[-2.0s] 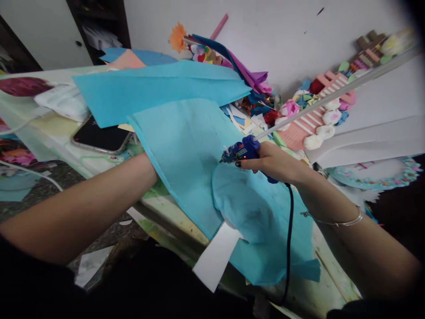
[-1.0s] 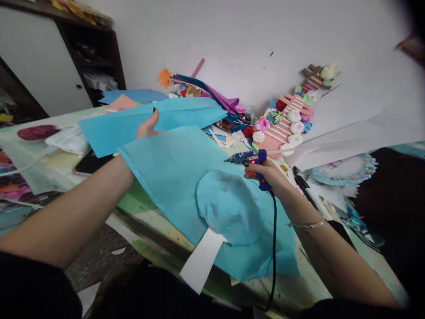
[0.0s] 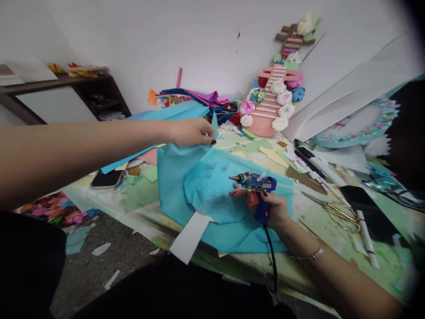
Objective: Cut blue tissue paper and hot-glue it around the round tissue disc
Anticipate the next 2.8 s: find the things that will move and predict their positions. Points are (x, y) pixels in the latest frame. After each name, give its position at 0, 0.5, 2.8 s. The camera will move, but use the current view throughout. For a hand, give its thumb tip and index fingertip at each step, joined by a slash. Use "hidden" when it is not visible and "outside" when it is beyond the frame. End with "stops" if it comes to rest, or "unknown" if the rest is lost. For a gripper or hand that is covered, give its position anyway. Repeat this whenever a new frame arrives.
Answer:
blue hot glue gun: (258, 185) (273, 183) (271, 183)
light blue tissue sheet with round disc and white handle: (212, 193) (225, 199) hidden
left hand: (214, 143)/(207, 146) (233, 174)/(228, 178) unknown
right hand: (259, 192)/(252, 202) (273, 188)/(266, 192) (271, 193)/(265, 196)

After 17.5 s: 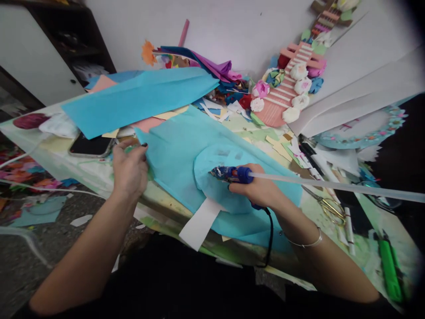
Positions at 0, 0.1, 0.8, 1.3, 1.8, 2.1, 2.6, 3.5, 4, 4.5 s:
blue hot glue gun: (234, 175) (240, 175) (223, 181) (257, 184) (267, 134) (259, 133) (287, 144) (277, 167) (268, 153) (267, 149)
left hand: (148, 146)/(131, 141) (147, 147)/(132, 141) (149, 148)/(136, 141) (149, 148)/(138, 141) stops
right hand: (230, 186)/(241, 187) (235, 187)/(245, 188) (222, 194)/(231, 194) (252, 201)/(262, 200) (251, 151)/(254, 152) (246, 151)/(251, 152) (269, 162)/(276, 163) (263, 187)/(270, 184) (257, 171)/(261, 173) (256, 168)/(260, 170)

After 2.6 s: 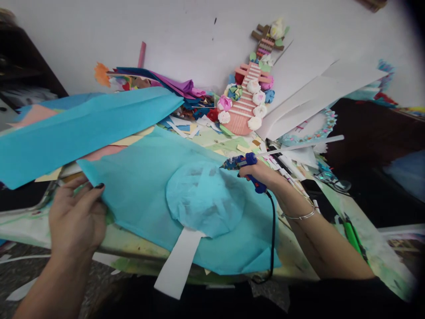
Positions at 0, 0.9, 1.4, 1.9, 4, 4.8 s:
blue hot glue gun: (245, 164) (239, 188) (232, 175) (233, 173) hidden outside
light blue tissue sheet with round disc and white handle: (183, 195) (183, 194) (182, 193) (181, 193) (190, 199) (193, 217)
left hand: (110, 185)/(90, 177) (106, 188)/(87, 179) (107, 188)/(88, 178) (108, 188)/(88, 178) (124, 190)/(97, 183) (143, 215)/(133, 214)
right hand: (240, 174)/(246, 174) (236, 204)/(242, 199) (229, 187)/(233, 188) (227, 186)/(231, 186) unknown

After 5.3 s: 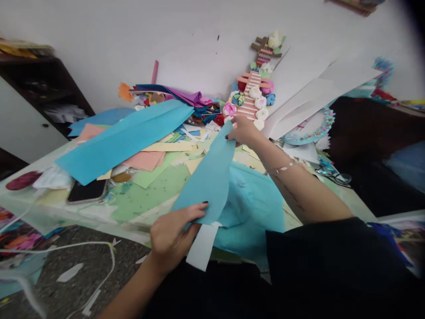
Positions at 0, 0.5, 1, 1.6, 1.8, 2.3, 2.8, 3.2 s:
light blue tissue sheet with round disc and white handle: (222, 195) (226, 200) (230, 203) (232, 209) (232, 208) (231, 207) (234, 203) (234, 205)
left hand: (198, 217)/(204, 215) (202, 235)/(214, 232) (205, 238)/(215, 233) (227, 254)/(239, 252) (228, 257)/(239, 254) (234, 261)/(239, 257) (246, 235)/(240, 237) (234, 252)/(242, 260)
right hand: (228, 138)/(226, 128) (240, 151)/(242, 157) (244, 149)/(245, 153) (247, 164)/(250, 166) (245, 168)/(249, 168) stops

